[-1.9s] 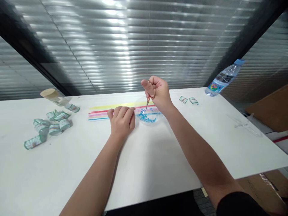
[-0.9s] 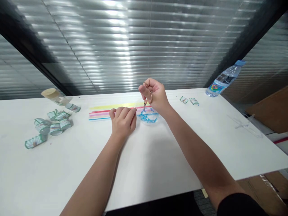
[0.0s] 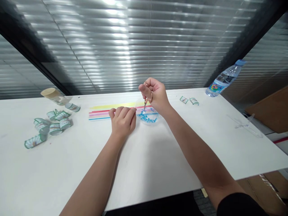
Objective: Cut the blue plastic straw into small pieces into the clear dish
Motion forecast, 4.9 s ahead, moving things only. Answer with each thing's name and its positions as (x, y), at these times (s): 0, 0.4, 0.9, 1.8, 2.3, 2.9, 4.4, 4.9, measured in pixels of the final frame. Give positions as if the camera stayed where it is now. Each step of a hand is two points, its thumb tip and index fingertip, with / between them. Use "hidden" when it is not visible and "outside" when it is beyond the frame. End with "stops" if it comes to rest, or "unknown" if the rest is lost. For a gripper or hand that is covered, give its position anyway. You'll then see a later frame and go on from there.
right hand: (137, 84)/(147, 91) (142, 79)/(151, 89) (137, 85)/(146, 91) (141, 80)/(152, 90) (144, 78)/(150, 87) (141, 82)/(149, 90) (137, 86)/(146, 92) (137, 86)/(147, 92)

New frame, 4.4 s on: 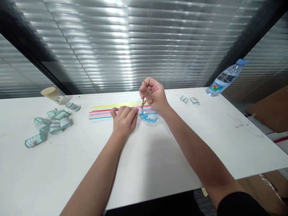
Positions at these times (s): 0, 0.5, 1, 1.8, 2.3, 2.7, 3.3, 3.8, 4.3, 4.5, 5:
right hand: (138, 85)/(147, 91) (138, 85)/(148, 91) (140, 79)/(152, 90) (141, 82)/(151, 89) (139, 83)/(149, 90) (140, 81)/(149, 90) (139, 82)/(149, 90) (139, 82)/(150, 91) (141, 80)/(149, 88) (140, 82)/(147, 89) (137, 85)/(147, 91)

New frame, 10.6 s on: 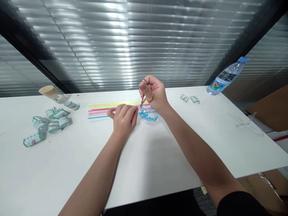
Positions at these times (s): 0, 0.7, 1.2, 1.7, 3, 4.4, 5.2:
small rose-gold scissors: (144, 97) (144, 98) (144, 98) (146, 95) (176, 103) (170, 109) (168, 110)
left hand: (136, 110)/(137, 109) (136, 110)/(138, 109) (136, 110)/(138, 109) (136, 110)/(137, 110) (149, 125)/(140, 103) (149, 127)/(137, 98) (150, 127)/(137, 99)
right hand: (139, 81)/(146, 90) (136, 83)/(147, 91) (135, 84)/(147, 91) (138, 79)/(150, 88) (175, 102)/(173, 105) (170, 108)/(167, 109) (169, 108)/(166, 109)

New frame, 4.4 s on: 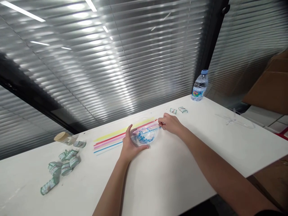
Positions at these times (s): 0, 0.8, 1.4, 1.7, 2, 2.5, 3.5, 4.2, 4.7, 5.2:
small rose-gold scissors: (163, 125) (162, 126) (161, 126) (161, 126) (162, 124) (162, 121) (160, 121) (161, 120) (164, 125) (157, 126)
left hand: (148, 147)/(132, 124) (148, 147)/(132, 125) (149, 147)/(133, 124) (149, 147)/(133, 125) (149, 148)/(134, 125) (150, 149)/(134, 125) (140, 139)/(129, 127) (119, 131)/(124, 138) (120, 131)/(124, 140) (122, 130)/(125, 141)
right hand: (163, 124)/(161, 125) (162, 125)/(160, 126) (162, 125)/(159, 126) (162, 124)/(160, 125) (162, 122)/(160, 124) (164, 119)/(161, 121) (160, 120)/(160, 126) (155, 124)/(159, 126) (167, 132)/(168, 120) (159, 124)/(161, 122)

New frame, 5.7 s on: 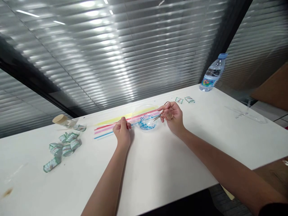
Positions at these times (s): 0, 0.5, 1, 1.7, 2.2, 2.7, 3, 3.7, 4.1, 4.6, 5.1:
white plastic straw: (117, 124) (117, 124) (114, 123) (109, 124) stops
right hand: (165, 109)/(167, 110) (164, 109)/(168, 113) (173, 109)/(173, 105) (163, 108)/(166, 110) (163, 108)/(166, 111) (163, 108)/(167, 111) (164, 107)/(168, 112) (166, 111)/(167, 111) (170, 107)/(169, 109) (169, 108)/(169, 111) (166, 111)/(167, 112)

